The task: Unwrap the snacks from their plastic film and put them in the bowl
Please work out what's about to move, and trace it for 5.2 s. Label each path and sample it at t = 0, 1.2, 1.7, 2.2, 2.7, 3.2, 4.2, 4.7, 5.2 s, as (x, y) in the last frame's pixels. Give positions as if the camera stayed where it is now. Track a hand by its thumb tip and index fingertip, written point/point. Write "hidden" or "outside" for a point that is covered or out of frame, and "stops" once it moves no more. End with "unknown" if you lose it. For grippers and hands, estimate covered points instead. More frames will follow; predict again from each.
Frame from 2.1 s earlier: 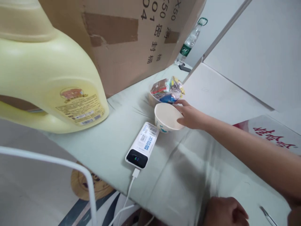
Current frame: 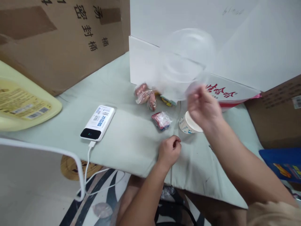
white utility knife: (223, 160) (223, 160) (217, 151) (236, 159) (235, 156) (222, 156) (220, 156) (244, 167) (244, 167)
clear plastic bowl: (187, 62) (225, 129) stops
clear plastic film wrap: (162, 121) (166, 119) (163, 116) (194, 149) (207, 155) (196, 143) (196, 152) (191, 147) (195, 154)
blue snack packet: hidden (155, 117) (148, 110) (177, 140) hidden hidden hidden (192, 149) (198, 164)
red snack packet: (159, 121) hidden hidden (199, 152) (210, 154) (199, 145) (199, 154) (196, 151) (202, 161)
left hand: (177, 143)/(182, 144) (181, 131)/(178, 128) (176, 119)/(177, 120) (209, 147)/(218, 153) (215, 151)/(211, 155) (217, 158)/(200, 141) (206, 162)/(201, 146) (203, 158)/(198, 152) (207, 151)/(196, 151)
right hand: (200, 86)/(196, 90) (225, 155)/(217, 152) (235, 164)/(226, 157) (238, 172)/(234, 170) (226, 157)/(224, 160) (223, 166)/(213, 166) (221, 158)/(217, 151) (215, 163)/(209, 155) (212, 165)/(210, 153)

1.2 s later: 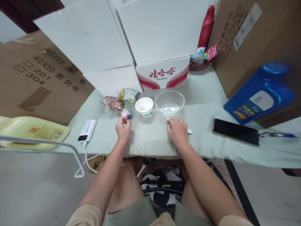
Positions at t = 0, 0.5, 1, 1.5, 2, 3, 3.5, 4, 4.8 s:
white utility knife: (187, 130) (176, 123) (165, 123) (167, 122) (156, 125) (168, 125) (172, 127) stops
clear plastic film wrap: (126, 115) (118, 114) (143, 128) (155, 129) (147, 123) (149, 129) (147, 127) (149, 131) (145, 127)
blue snack packet: (128, 116) (118, 113) (139, 126) hidden hidden hidden (150, 129) (153, 138) (154, 135)
red snack packet: hidden hidden (141, 129) (151, 127) (144, 123) (145, 130) (144, 128) (148, 134) (147, 132)
left hand: (129, 119)/(129, 118) (108, 114)/(115, 114) (142, 122)/(148, 124) (146, 123)/(154, 127) (150, 128)/(145, 120) (147, 134)/(144, 124) (147, 132)/(145, 129) (142, 125)/(139, 128) (133, 121)/(131, 124)
right hand: (170, 124)/(167, 123) (184, 127)/(181, 125) (157, 132)/(161, 132) (155, 125)/(163, 128) (156, 132)/(156, 135) (173, 127)/(172, 123) (161, 132)/(157, 128) (158, 134)/(157, 127) (156, 135)/(150, 131)

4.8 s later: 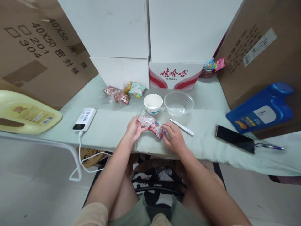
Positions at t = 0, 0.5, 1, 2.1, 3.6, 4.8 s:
clear plastic film wrap: (150, 124) (148, 122) (148, 128) (153, 131) (146, 131) (143, 133)
blue snack packet: (161, 133) (160, 131) (156, 130) (150, 130) stops
red snack packet: (156, 129) (154, 127) (151, 125) (157, 125) stops
right hand: (164, 133)/(159, 129) (166, 139)/(161, 138) (156, 150)/(153, 141) (169, 132)/(172, 126) (169, 129)/(166, 122) (159, 134)/(165, 121)

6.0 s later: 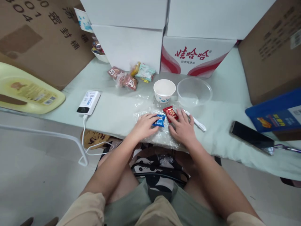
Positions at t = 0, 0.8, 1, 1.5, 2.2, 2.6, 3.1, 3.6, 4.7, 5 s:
blue snack packet: (159, 121) (154, 113) (153, 113) (147, 111) (184, 90) (187, 86) (194, 88) stops
red snack packet: (171, 114) (170, 112) (171, 110) (150, 114) (186, 88) (191, 82) (198, 74) (203, 90) (201, 97) (201, 97)
left hand: (159, 127)/(162, 118) (149, 109)/(154, 115) (146, 108)/(152, 113) (143, 106)/(151, 111) (145, 107)/(152, 115) (146, 107)/(153, 116) (146, 108)/(152, 116) (148, 107)/(152, 117) (148, 108)/(152, 116) (144, 106)/(146, 112)
right hand: (170, 124)/(168, 113) (171, 118)/(167, 112) (171, 117)/(166, 111) (154, 118)/(152, 110) (186, 93)/(185, 90) (190, 85)/(191, 83) (195, 79)/(198, 79) (197, 89)/(201, 92) (176, 117)/(171, 111) (166, 158)/(155, 140)

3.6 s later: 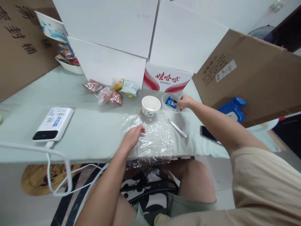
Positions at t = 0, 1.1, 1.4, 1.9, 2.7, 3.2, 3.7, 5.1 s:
clear plastic film wrap: (150, 138) (150, 138) (150, 138) (155, 133) (155, 133) (153, 133) (147, 135) (156, 135)
left hand: (142, 123)/(145, 132) (142, 124)/(145, 131) (139, 123)/(140, 128) (143, 154)/(150, 142) (139, 131)/(133, 132) (132, 127)/(127, 122) (127, 129)/(128, 120) (150, 128)/(147, 124)
right hand: (176, 105)/(179, 107) (169, 129)/(162, 125) (163, 171)/(150, 155) (175, 136)/(167, 136) (176, 129)/(173, 133) (172, 133)/(174, 126) (168, 142)/(161, 137) (166, 130)/(160, 127)

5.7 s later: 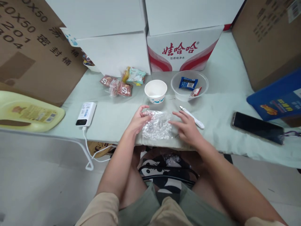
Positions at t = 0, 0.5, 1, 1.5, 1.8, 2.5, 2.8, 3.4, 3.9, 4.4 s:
clear plastic film wrap: (158, 126) (164, 121) (163, 119) (162, 124) (162, 124) (160, 118) (153, 114) hidden hidden hidden
left hand: (153, 118)/(149, 108) (158, 119)/(157, 118) (155, 119)/(156, 115) (148, 115)/(151, 119) (156, 125)/(155, 111) (158, 118)/(158, 116) (148, 114)/(149, 111) (134, 112)/(137, 110) (128, 109)/(131, 116) (124, 107)/(127, 112)
right hand: (177, 128)/(168, 122) (169, 120)/(172, 116) (172, 119)/(169, 115) (176, 118)/(172, 121) (169, 121)/(173, 110) (161, 118)/(167, 114) (156, 115)/(160, 115) (148, 96)/(147, 95) (124, 100)/(122, 89) (124, 90)/(126, 90)

